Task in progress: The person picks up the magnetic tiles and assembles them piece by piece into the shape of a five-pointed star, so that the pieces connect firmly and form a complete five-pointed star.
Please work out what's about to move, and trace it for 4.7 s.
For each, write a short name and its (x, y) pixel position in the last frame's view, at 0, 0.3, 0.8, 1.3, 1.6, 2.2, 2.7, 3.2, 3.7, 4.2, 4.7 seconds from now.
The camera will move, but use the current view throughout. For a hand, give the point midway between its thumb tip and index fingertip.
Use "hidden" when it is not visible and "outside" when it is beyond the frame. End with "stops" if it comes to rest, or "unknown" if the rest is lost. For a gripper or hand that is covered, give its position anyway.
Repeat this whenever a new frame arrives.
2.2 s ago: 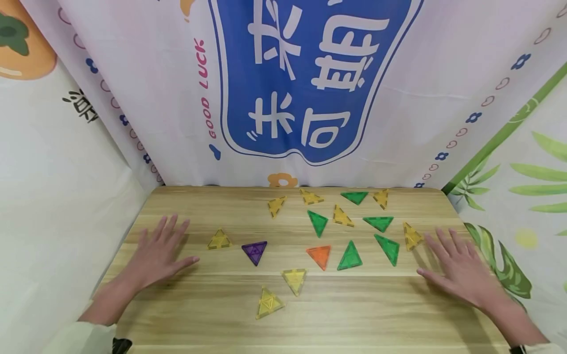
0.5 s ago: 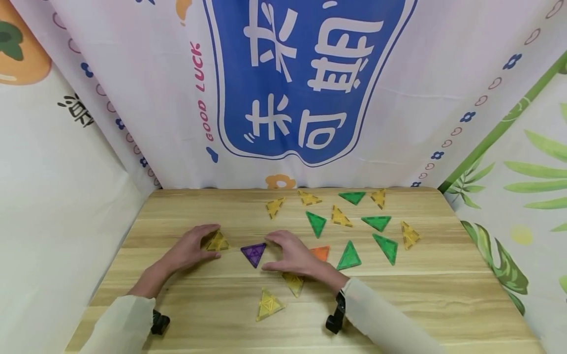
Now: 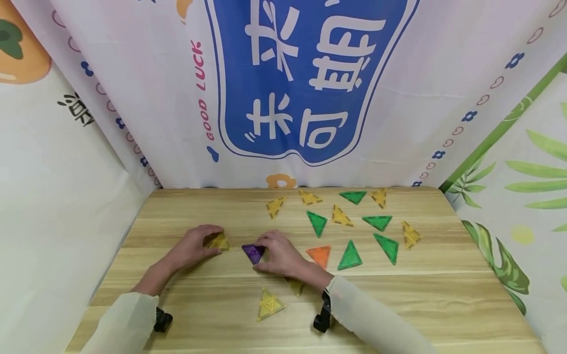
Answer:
yellow equilateral triangle tile: (219, 243) (228, 245) (239, 245) (240, 245) (240, 246) (240, 246) (241, 249) (245, 255) (245, 265) (252, 269) (257, 271)
purple triangle tile: (253, 253) (258, 244) (254, 242) (257, 242) (256, 241) (254, 242) (256, 243) (255, 245) (253, 250) (254, 254) (254, 256)
yellow equilateral triangle tile: (269, 306) (269, 306) (269, 306) (269, 306) (269, 305) (269, 280) (267, 251) (269, 245) (269, 244) (266, 242) (263, 242)
yellow equilateral triangle tile: (296, 286) (296, 286) (296, 286) (296, 286) (296, 286) (296, 286) (296, 286) (296, 286) (295, 280) (292, 267) (284, 244)
left hand: (215, 240) (224, 242) (235, 242) (243, 243) (243, 245) (242, 245) (243, 247) (243, 248) (247, 250) (250, 254) (252, 256)
right hand: (246, 255) (249, 247) (246, 245) (258, 275) (261, 301) (262, 277) (262, 248) (271, 250) (288, 284) (284, 270) (273, 246)

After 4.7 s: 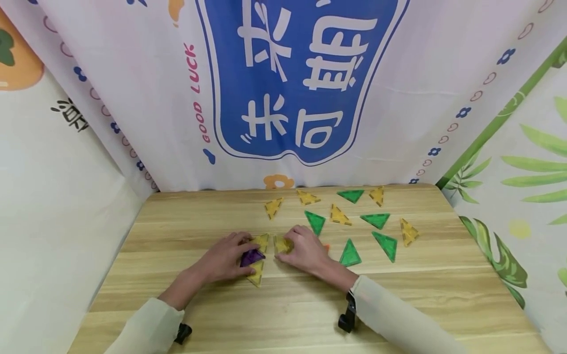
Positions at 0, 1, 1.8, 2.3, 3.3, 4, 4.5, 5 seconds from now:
yellow equilateral triangle tile: (256, 272) (259, 273) (258, 270) (259, 270) (252, 270) (217, 272) (192, 277) (179, 281)
purple triangle tile: (252, 258) (253, 259) (252, 257) (253, 256) (245, 257) (210, 258) (184, 263) (172, 266)
yellow equilateral triangle tile: (261, 243) (263, 244) (263, 242) (263, 241) (256, 240) (222, 242) (198, 247) (186, 250)
yellow equilateral triangle tile: (283, 245) (276, 244) (275, 241) (275, 241) (267, 240) (232, 241) (209, 245) (198, 248)
orange triangle tile: (327, 249) (315, 250) (312, 257) (286, 266) (266, 267) (231, 268) (207, 274) (193, 277)
left hand: (250, 257) (253, 260) (252, 258) (253, 257) (245, 256) (212, 258) (188, 264) (176, 266)
right hand: (271, 247) (300, 253) (304, 262) (275, 274) (266, 256) (231, 257) (208, 261) (198, 263)

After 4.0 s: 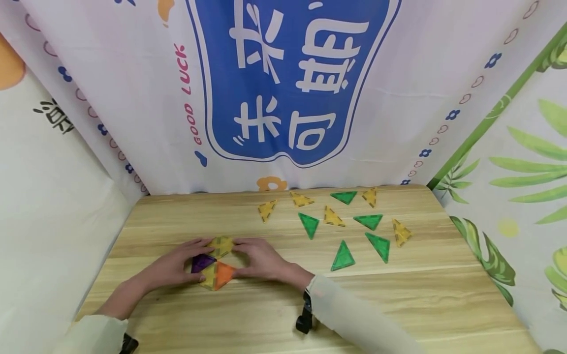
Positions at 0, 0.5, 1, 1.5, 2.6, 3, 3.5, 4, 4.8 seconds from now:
yellow equilateral triangle tile: (209, 276) (184, 282) (170, 287) (164, 285) stops
purple triangle tile: (202, 263) (176, 268) (163, 271) hidden (162, 271) stops
yellow equilateral triangle tile: (214, 246) (190, 251) (177, 255) stops
yellow equilateral triangle tile: (225, 245) (202, 249) (190, 252) stops
orange triangle tile: (224, 273) (200, 279) (184, 283) (191, 274) stops
yellow right triangle tile: (266, 210) (266, 210) (266, 210) (266, 210) (266, 210) (266, 210) (265, 210) (261, 217) (245, 238)
green triangle tile: (342, 258) (342, 258) (342, 258) (342, 258) (342, 258) (340, 256) (337, 257) (319, 256) (276, 250)
left hand: (205, 262) (180, 269) (167, 271) (197, 252) (248, 219) (256, 215) (257, 214) (252, 219) (234, 243)
right hand: (224, 261) (200, 266) (190, 268) (233, 259) (329, 254) (331, 254) (329, 257) (311, 255) (268, 249)

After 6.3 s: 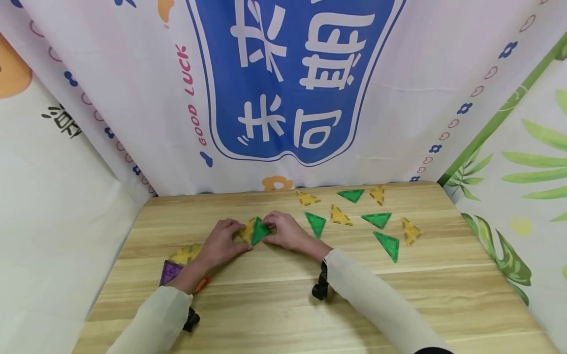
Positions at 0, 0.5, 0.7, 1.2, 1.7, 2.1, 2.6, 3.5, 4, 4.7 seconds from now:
green triangle tile: (315, 223) (315, 223) (315, 223) (316, 224) (315, 226) (311, 229) (308, 233) (291, 226) stops
green triangle tile: (389, 244) (389, 244) (389, 244) (389, 244) (387, 245) (386, 246) (381, 248) (326, 232) (307, 225) (301, 224)
left hand: (241, 237) (265, 231) (280, 231) (307, 231) (308, 233) (301, 238) (298, 240) (287, 232) (284, 230) (286, 220)
right hand: (254, 232) (293, 237) (313, 239) (360, 245) (376, 251) (378, 253) (373, 255) (318, 238) (298, 230) (306, 230)

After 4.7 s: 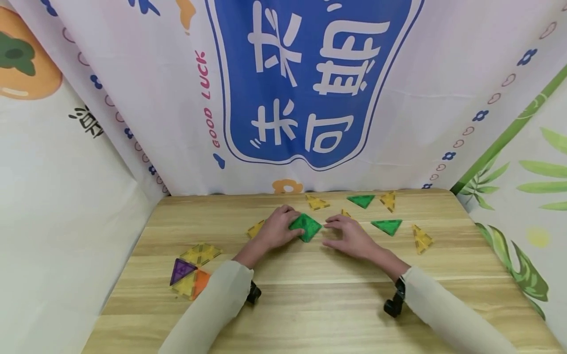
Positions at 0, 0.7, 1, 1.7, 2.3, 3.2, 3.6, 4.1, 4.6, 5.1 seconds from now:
yellow right triangle tile: (316, 203) (316, 203) (316, 203) (318, 204) (318, 205) (334, 228) (348, 255) (354, 265) stops
yellow right triangle tile: (422, 239) (422, 239) (421, 240) (421, 240) (419, 240) (398, 248) (380, 255) (368, 263) stops
left hand: (295, 223) (302, 203) (305, 202) (307, 203) (306, 205) (322, 225) (336, 245) (342, 257) (344, 258) (337, 226)
right hand: (315, 234) (391, 237) (407, 243) (411, 246) (409, 247) (391, 253) (373, 261) (362, 269) (358, 272) (378, 241)

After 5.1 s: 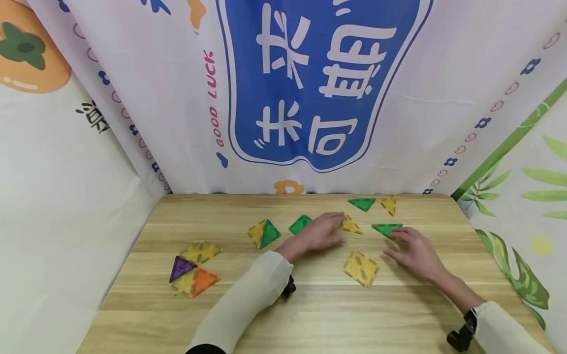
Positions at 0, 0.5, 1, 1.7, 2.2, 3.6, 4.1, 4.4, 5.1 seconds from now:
yellow right triangle tile: (350, 224) (350, 224) (350, 223) (345, 226) (343, 233) (347, 237) stops
green triangle tile: (386, 229) (387, 229) (386, 230) (381, 237) (369, 242) (358, 235) stops
left hand: (339, 228) (337, 221) (338, 219) (336, 221) (335, 227) (342, 216) (357, 216) (360, 215) (351, 211)
right hand: (379, 243) (383, 231) (383, 231) (376, 237) (364, 241) (360, 220) (378, 214) stops

